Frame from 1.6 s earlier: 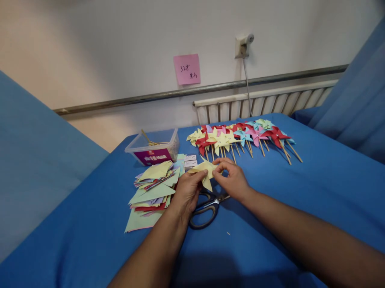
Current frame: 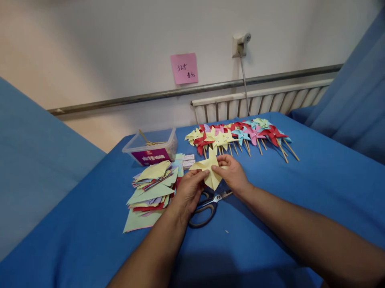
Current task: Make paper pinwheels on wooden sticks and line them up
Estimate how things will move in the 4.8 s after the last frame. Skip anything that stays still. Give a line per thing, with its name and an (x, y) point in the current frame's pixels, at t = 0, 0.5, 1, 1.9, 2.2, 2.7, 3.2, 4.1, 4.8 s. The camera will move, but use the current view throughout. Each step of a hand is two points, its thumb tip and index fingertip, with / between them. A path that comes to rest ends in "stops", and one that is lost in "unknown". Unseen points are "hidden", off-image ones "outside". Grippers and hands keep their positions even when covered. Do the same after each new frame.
yellow paper pinwheel: (210, 169) (202, 168) (203, 168) (205, 167) (205, 166) (205, 167) stops
left hand: (212, 171)/(210, 170) (202, 168)/(202, 165) (206, 170)/(206, 169) (208, 171)/(208, 169) (208, 172)/(207, 170) (208, 172)/(207, 170) (210, 173)/(211, 175) (207, 171)/(207, 169) (208, 173)/(208, 174)
right hand: (212, 167)/(216, 161) (216, 176)/(209, 160) (211, 172)/(211, 175) (210, 170)/(214, 175) (209, 171)/(214, 175) (209, 171)/(214, 175) (213, 163)/(216, 165) (211, 171)/(214, 174) (212, 167)/(217, 165)

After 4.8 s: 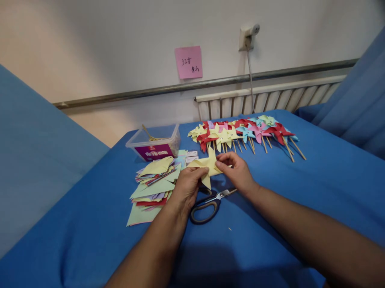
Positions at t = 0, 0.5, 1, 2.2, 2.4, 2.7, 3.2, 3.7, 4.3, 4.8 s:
yellow paper pinwheel: (209, 166) (214, 169) (199, 153) (188, 151) stops
left hand: (211, 169)/(211, 170) (217, 172)/(214, 174) (201, 155)/(196, 157) (189, 152)/(186, 154) stops
right hand: (216, 163)/(220, 162) (213, 168)/(218, 162) (223, 153)/(221, 157) (196, 174)/(196, 170) (195, 173)/(192, 167) (197, 173)/(194, 169) (202, 174)/(199, 173) (199, 174)/(197, 175) (210, 171)/(210, 174) (199, 173)/(198, 174)

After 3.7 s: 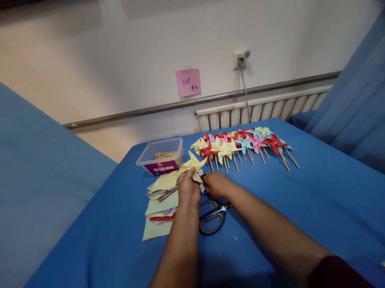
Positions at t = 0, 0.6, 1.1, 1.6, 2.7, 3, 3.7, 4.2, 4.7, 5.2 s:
yellow paper pinwheel: (194, 166) (195, 166) (196, 166) (196, 166) (202, 166) (203, 167) (209, 166) stops
left hand: (196, 167)/(192, 168) (197, 167)/(193, 169) (198, 168)/(194, 169) (198, 168)/(194, 169) (203, 168)/(199, 170) (205, 168)/(201, 169) (208, 168)/(203, 169) stops
right hand: (205, 186)/(204, 186) (215, 182)/(215, 185) (206, 185)/(205, 186) (204, 183)/(204, 182) (225, 182)/(224, 182) (223, 185)/(222, 185) (225, 185)/(226, 187) (227, 185)/(226, 184) stops

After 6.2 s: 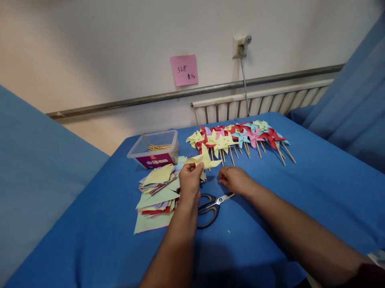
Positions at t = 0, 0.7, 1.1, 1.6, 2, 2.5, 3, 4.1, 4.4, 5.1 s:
right hand: (221, 180)/(221, 180) (222, 172)/(222, 174) (225, 176)/(224, 177) (227, 177)/(221, 175) (226, 177)/(222, 177) (217, 177)/(217, 177) (218, 178)/(218, 178) (217, 174)/(213, 172) (216, 175)/(216, 172) (220, 179)/(217, 180)

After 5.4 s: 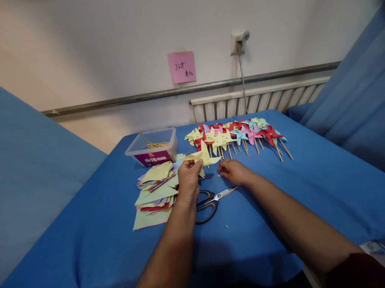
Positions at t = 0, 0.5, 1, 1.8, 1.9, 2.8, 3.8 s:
right hand: (222, 174)/(219, 173) (220, 175)/(221, 178) (218, 176)/(219, 178) (218, 178)/(217, 178) (219, 177)/(218, 177) (215, 179)/(213, 176) (215, 180)/(215, 182)

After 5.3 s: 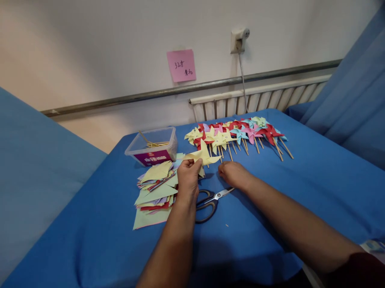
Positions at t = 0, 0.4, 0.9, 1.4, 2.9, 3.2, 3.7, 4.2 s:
yellow paper pinwheel: (203, 156) (203, 156) (206, 158) (211, 159) (213, 159) stops
left hand: (203, 158)/(198, 160) (203, 159)/(198, 160) (206, 160)/(201, 161) (213, 162)/(207, 165) (213, 165)/(212, 165) stops
right hand: (221, 173)/(221, 176) (223, 174)/(223, 176) (217, 163)/(216, 164) (217, 162)/(217, 165) (215, 163)/(216, 165) (215, 163)/(217, 166) (214, 163)/(219, 152) (215, 164)/(214, 161)

